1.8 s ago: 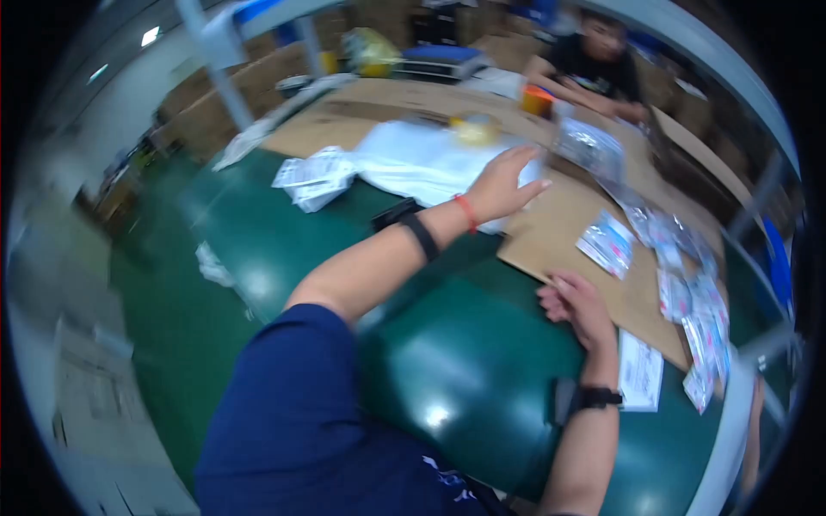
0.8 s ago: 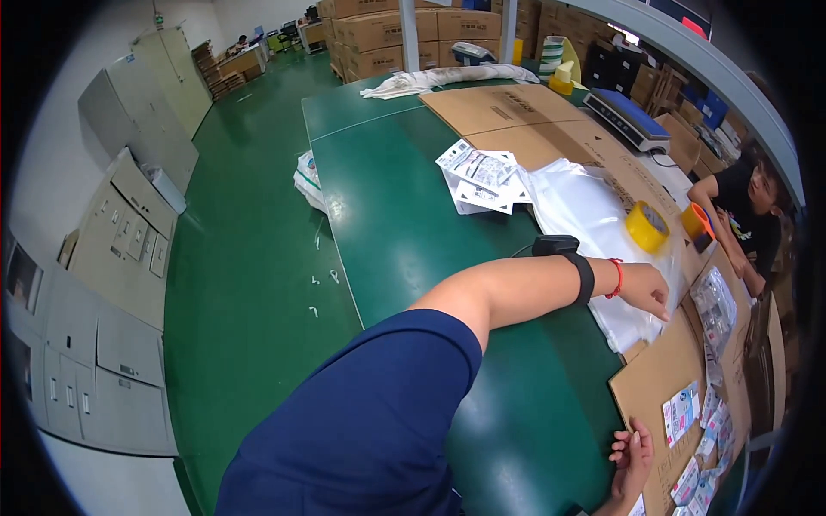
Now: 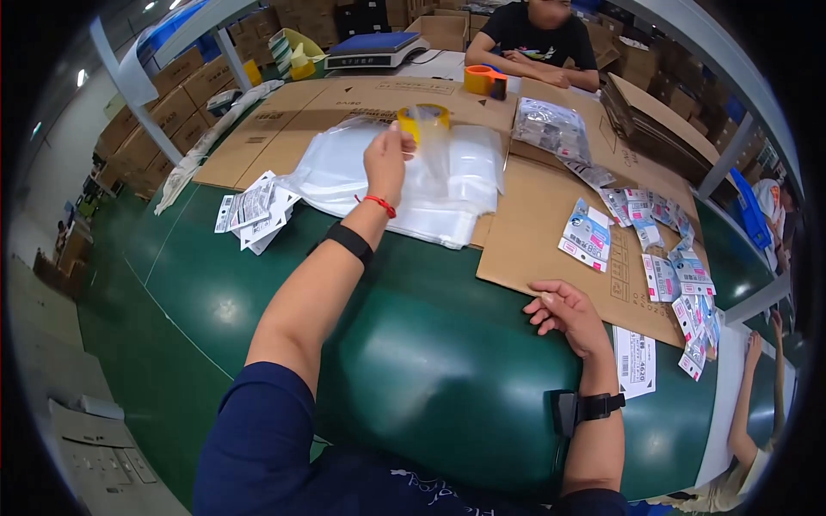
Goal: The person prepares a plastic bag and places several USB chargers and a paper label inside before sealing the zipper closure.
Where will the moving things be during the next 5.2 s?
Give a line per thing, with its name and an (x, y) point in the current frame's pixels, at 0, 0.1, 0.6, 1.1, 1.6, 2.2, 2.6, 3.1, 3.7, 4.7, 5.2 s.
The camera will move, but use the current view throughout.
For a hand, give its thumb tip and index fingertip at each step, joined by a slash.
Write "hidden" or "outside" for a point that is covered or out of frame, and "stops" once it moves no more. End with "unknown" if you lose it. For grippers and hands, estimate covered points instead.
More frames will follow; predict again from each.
clear plastic zipper bag: (432, 168) (431, 165) (439, 173) (439, 173) (439, 173) (439, 173) (439, 173) (439, 173) (439, 173) (451, 176) (465, 159)
left hand: (405, 129)/(414, 144) (404, 134)/(406, 142) (471, 181)/(462, 154) (480, 184)/(469, 158) unknown

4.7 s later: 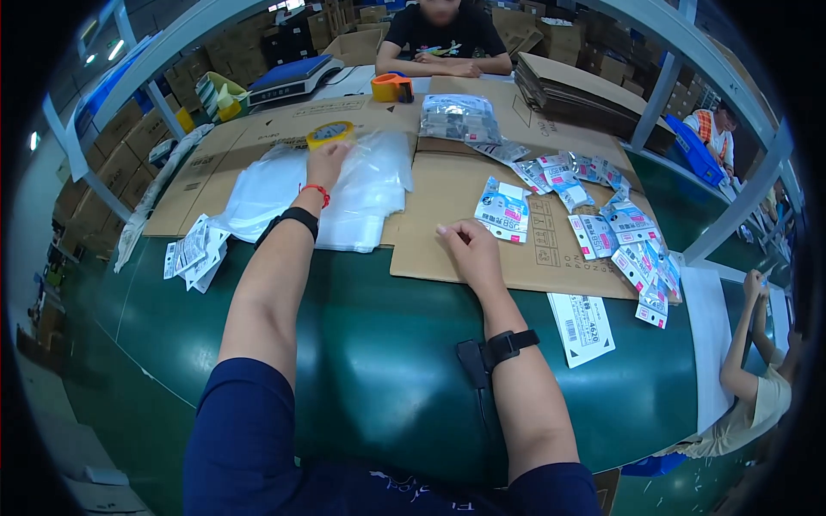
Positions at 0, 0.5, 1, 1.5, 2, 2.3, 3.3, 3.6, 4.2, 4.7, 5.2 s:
clear plastic zipper bag: (361, 181) (369, 162) (345, 147) (337, 186) (346, 390) (356, 387) (363, 341) (384, 314) (375, 325) (388, 319) (389, 320)
left hand: (350, 144)/(351, 149) (342, 119)/(347, 123) (317, 101)/(336, 103) (280, 126)/(315, 117) (407, 403)/(416, 370) (404, 393)/(417, 355) (391, 362)/(414, 318) (408, 335)/(430, 289) (395, 350)/(412, 296) (365, 322)/(379, 278) (442, 331)/(466, 298)
right hand: (441, 230)/(448, 237) (448, 228)/(453, 235) (441, 230)/(448, 236) (442, 231)/(447, 237) (455, 221)/(453, 214) (463, 221)/(458, 214) (442, 366)/(442, 316) (487, 339)/(490, 290) (427, 361)/(431, 306) (444, 350)/(450, 300) (635, 224)/(658, 197)

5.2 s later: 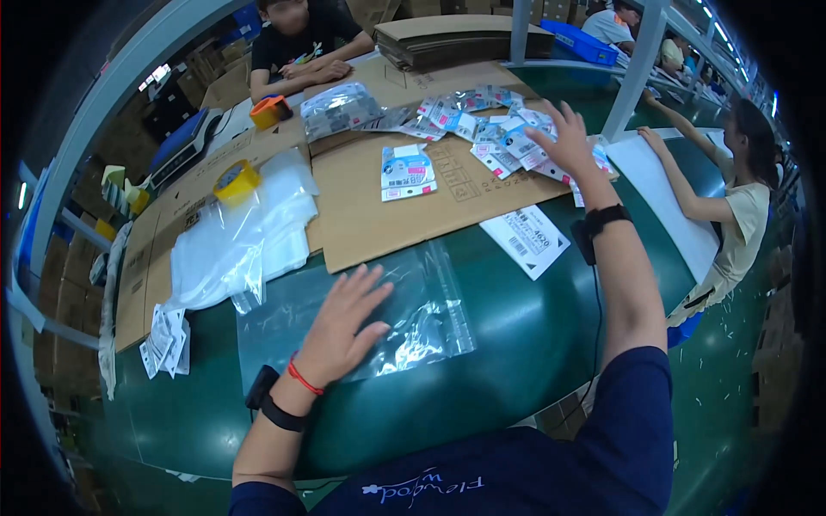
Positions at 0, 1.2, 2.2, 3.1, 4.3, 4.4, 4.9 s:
stack of packaged USB chargers: (408, 172) (360, 201) (308, 233) (346, 283) (342, 291) (340, 292) (351, 273)
left hand: (381, 324)/(386, 285) (391, 352)/(389, 325) (333, 306)/(337, 288) (341, 287)/(356, 282) (338, 304)/(362, 290) (341, 306)/(362, 291) (343, 311)/(341, 284)
right hand: (524, 139)/(537, 105) (375, 188)/(364, 166) (339, 233)/(343, 216) (409, 255)/(404, 247) (368, 342)/(335, 292) (367, 342)/(335, 291) (382, 292)/(368, 278)

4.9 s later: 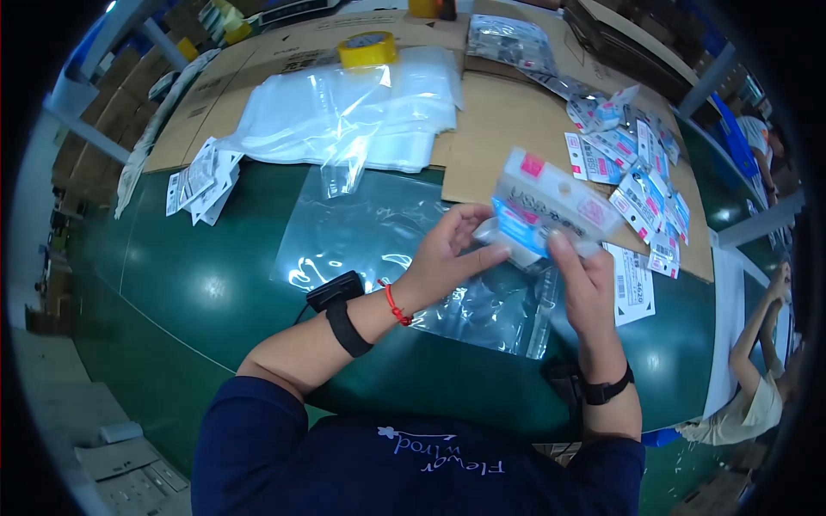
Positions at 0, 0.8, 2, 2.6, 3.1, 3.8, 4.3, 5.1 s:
yellow tape roll: (368, 52) (368, 52) (363, 57) (339, 67) (357, 60) stops
stack of packaged USB chargers: (545, 213) (459, 282) (452, 296) (448, 295) (471, 269) (463, 258) (455, 264) (459, 255)
packaged USB charger: hidden hidden hidden hidden (590, 154) (548, 167) (572, 216) (447, 281)
left hand: (496, 241)/(496, 209) (466, 242)/(481, 223) (450, 250)/(454, 231) (451, 254)/(454, 231) (470, 238)/(474, 219) (462, 226)/(469, 207) (449, 229)/(471, 204) (452, 217)/(465, 193)
right hand: (547, 249)/(534, 223) (494, 324)/(439, 278) (369, 75)/(366, 56) (361, 75)/(350, 58) (502, 118)/(495, 82) (584, 204)/(573, 160) (569, 244)/(571, 199) (467, 341)/(445, 286)

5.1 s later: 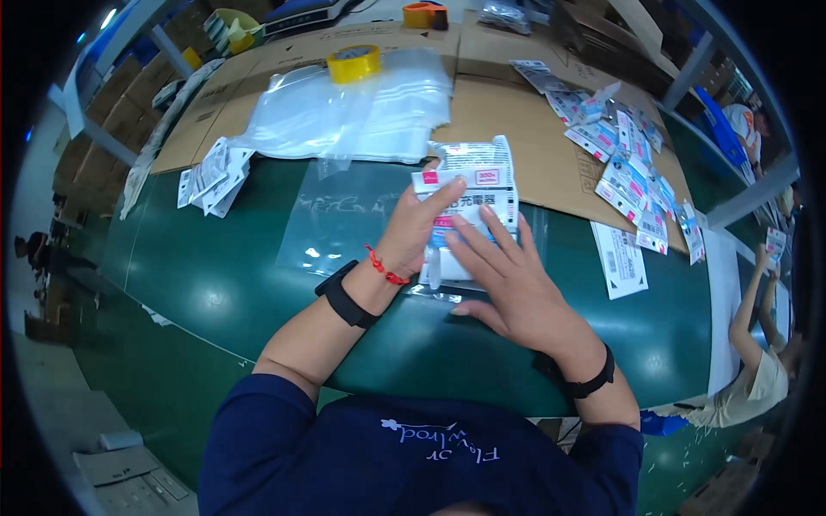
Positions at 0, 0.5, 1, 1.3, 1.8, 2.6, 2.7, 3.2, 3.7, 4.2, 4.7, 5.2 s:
clear plastic zipper bag: (387, 232) (387, 232) (387, 232) (387, 232) (427, 227) (439, 241) (439, 238) (427, 250) (461, 271) (464, 267) (460, 287) (459, 279)
stack of packaged USB chargers: (467, 213) (487, 272) (497, 308) (583, 237) (591, 253) (548, 311) (534, 299) (504, 311) (511, 280) (473, 277) (440, 268) (425, 254)
packaged USB charger: (458, 226) (481, 303) (497, 334) (580, 237) (589, 256) (548, 313) (540, 304) (519, 331) (513, 285) (474, 282) (442, 271) (427, 256)
left hand: (460, 181)/(469, 166) (502, 252)/(484, 203) (532, 282)/(517, 224) (495, 208)/(480, 175) (523, 244)/(511, 236) (535, 288)/(537, 283) (540, 297)/(541, 291) (544, 334)/(544, 325) (516, 365)/(531, 361) (544, 395)/(538, 390) (539, 446)/(542, 434) (554, 391)/(581, 360)
right hand: (477, 293)/(456, 235) (523, 261)/(515, 234) (535, 289)/(537, 259) (608, 218)/(607, 197) (602, 228)/(594, 215) (538, 298)/(531, 272) (532, 299)/(523, 271) (516, 320)/(509, 288) (518, 268)/(509, 249) (496, 263)/(497, 234) (464, 269)/(468, 246) (462, 271)/(463, 247)

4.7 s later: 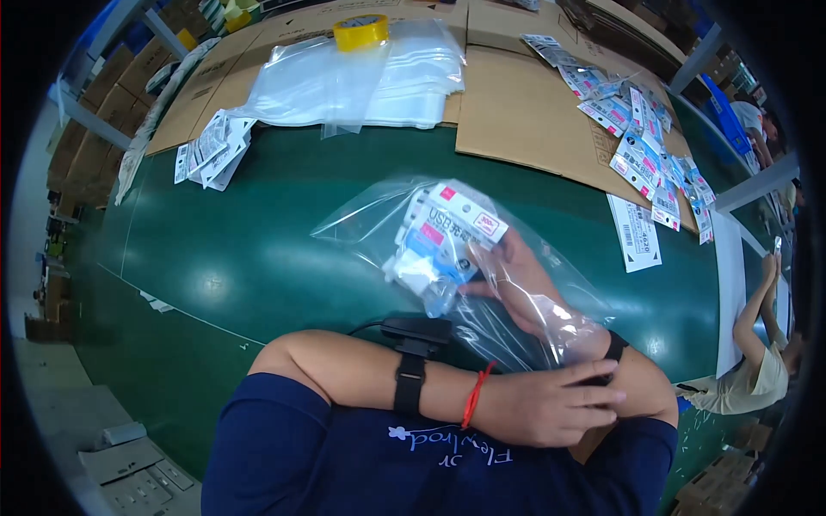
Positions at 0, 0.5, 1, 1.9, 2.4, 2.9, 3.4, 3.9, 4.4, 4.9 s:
clear plastic zipper bag: (465, 264) (464, 255) (469, 248) (491, 256) (498, 260) (483, 259) (496, 241) (487, 252) stops
stack of packaged USB chargers: (443, 243) (427, 227) (431, 207) (442, 218) (439, 225) (420, 210) (406, 182) (408, 194) stops
packaged USB charger: (445, 245) (429, 228) (432, 210) (443, 223) (439, 230) (422, 216) (404, 189) (406, 201) stops
packaged USB charger: (636, 164) (636, 164) (636, 164) (636, 164) (636, 164) (636, 164) (636, 164) (647, 170) (595, 173) (549, 179)
left hand: (561, 441)/(563, 427) (576, 379)/(606, 344) (581, 364)/(613, 332) (453, 212)/(453, 162) (436, 188)/(416, 152) (490, 283)/(492, 218) (520, 267)/(524, 202) (528, 294)/(551, 238) (582, 267)/(590, 175) (559, 230)/(541, 161)
right hand: (471, 243)/(473, 217) (469, 245)/(466, 218) (467, 220)/(468, 190) (485, 211)/(477, 204) (475, 248)/(467, 258) (497, 274)/(483, 278) (624, 273)/(609, 273) (667, 202)/(660, 181) (635, 149)/(639, 149) (599, 170)/(576, 153)

